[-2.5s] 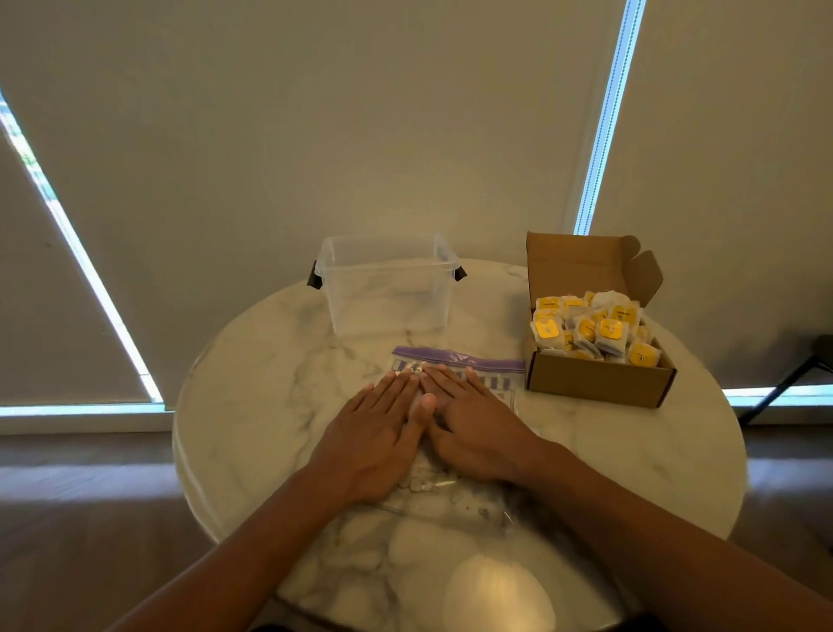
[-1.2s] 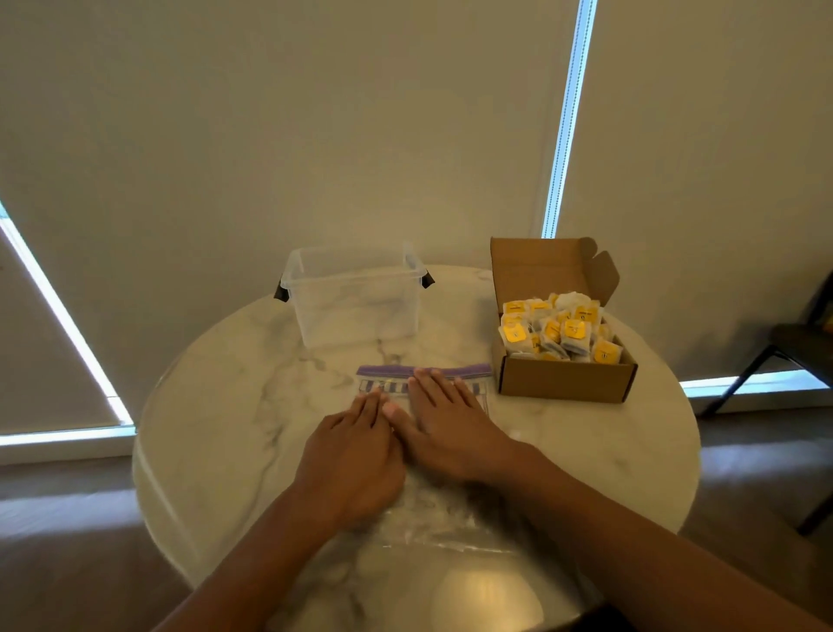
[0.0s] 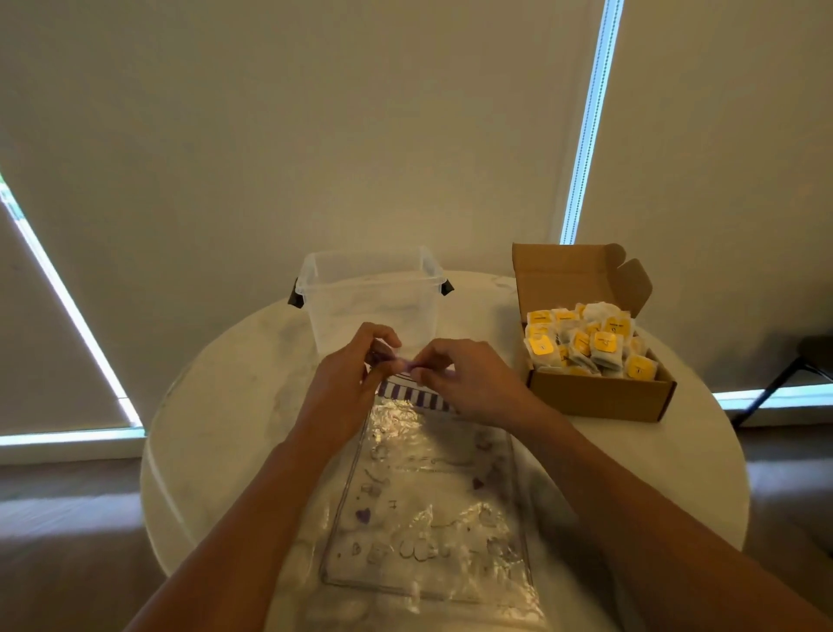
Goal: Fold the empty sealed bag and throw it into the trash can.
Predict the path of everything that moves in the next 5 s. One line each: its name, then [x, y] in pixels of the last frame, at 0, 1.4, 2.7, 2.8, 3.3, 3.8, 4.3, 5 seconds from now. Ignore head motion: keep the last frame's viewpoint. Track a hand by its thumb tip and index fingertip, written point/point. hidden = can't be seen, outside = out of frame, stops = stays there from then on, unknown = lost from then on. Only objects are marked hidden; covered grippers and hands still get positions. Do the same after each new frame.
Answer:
clear zip bag with purple seal: [424, 493] [420, 488] [394, 460] [393, 460] [415, 467] [421, 477] [425, 481] [397, 471]
left hand: [398, 362]/[394, 344] [400, 367]/[401, 363] [361, 353]/[360, 353] [362, 352]/[360, 353] [375, 371]/[370, 355] [380, 398]/[388, 394] [394, 401]/[394, 387] [379, 411]/[389, 393]
right hand: [414, 371]/[414, 367] [425, 375]/[425, 366] [450, 373]/[451, 368] [449, 378]/[450, 370] [455, 386]/[447, 364] [443, 394]/[439, 391] [450, 379]/[441, 382] [446, 409]/[436, 396]

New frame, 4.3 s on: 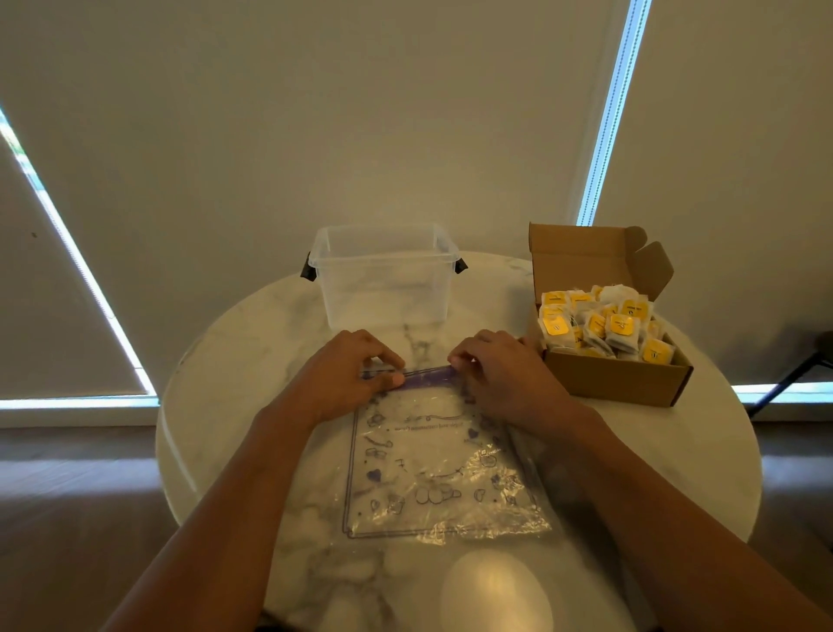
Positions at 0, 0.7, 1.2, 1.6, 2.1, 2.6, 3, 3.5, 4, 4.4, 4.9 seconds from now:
clear zip bag with purple seal: [432, 456] [406, 444] [400, 453] [394, 447] [435, 427] [437, 436] [436, 428] [434, 418] [434, 433] [433, 435] [434, 402]
left hand: [404, 376]/[404, 363] [388, 386]/[399, 368] [392, 372]/[399, 383] [394, 387]/[406, 362] [401, 395]/[412, 374] [413, 403]/[418, 389] [409, 405]/[411, 383] [404, 404]/[415, 379] [403, 403]/[416, 396] [407, 410]/[413, 392] [404, 400]/[402, 382]
right hand: [461, 356]/[451, 360] [456, 386]/[447, 372] [453, 397]/[449, 401] [453, 405]/[447, 372] [476, 390]/[464, 383] [470, 403]/[463, 396] [468, 400]/[448, 369] [472, 395]/[461, 381] [468, 418]/[460, 404] [461, 424]/[457, 403] [468, 407]/[465, 381]

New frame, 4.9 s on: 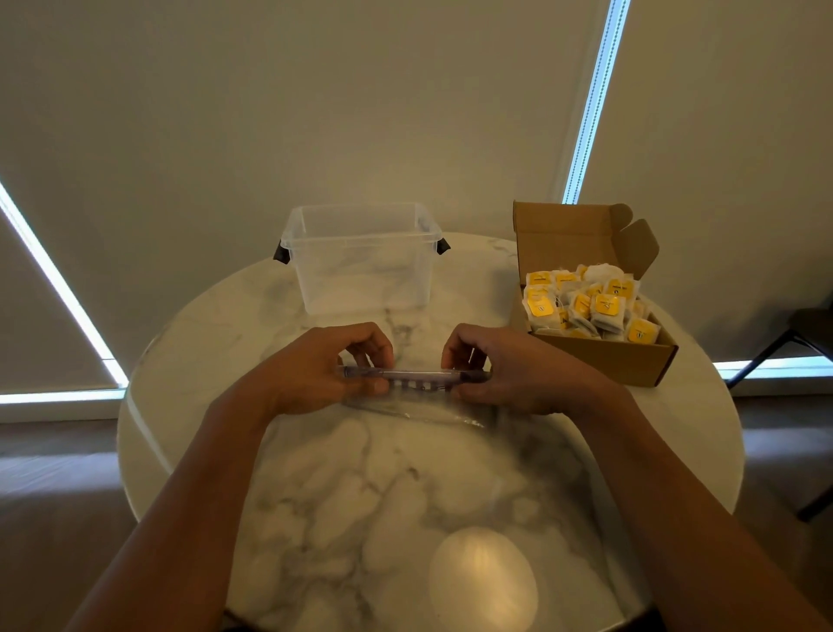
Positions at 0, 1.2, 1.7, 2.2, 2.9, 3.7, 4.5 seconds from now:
clear zip bag with purple seal: [416, 388] [418, 383] [415, 397] [426, 392] [374, 399] outside outside
left hand: [385, 387]/[383, 368] [393, 384]/[403, 370] [385, 396]/[398, 387] [406, 405]/[412, 371] [355, 419]/[327, 413] outside outside
right hand: [451, 392]/[448, 366] [447, 398]/[450, 371] [439, 413]/[436, 399] [453, 404]/[442, 382] [407, 403]/[401, 391] [93, 557]/[64, 552] outside

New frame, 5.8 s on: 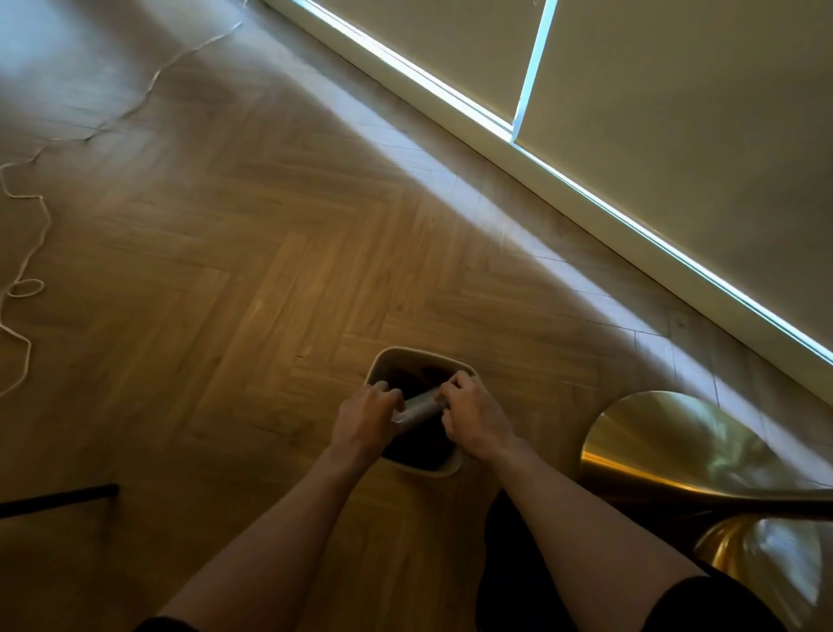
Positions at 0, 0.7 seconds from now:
right hand: [443, 409]/[436, 392] [448, 426]/[440, 391]

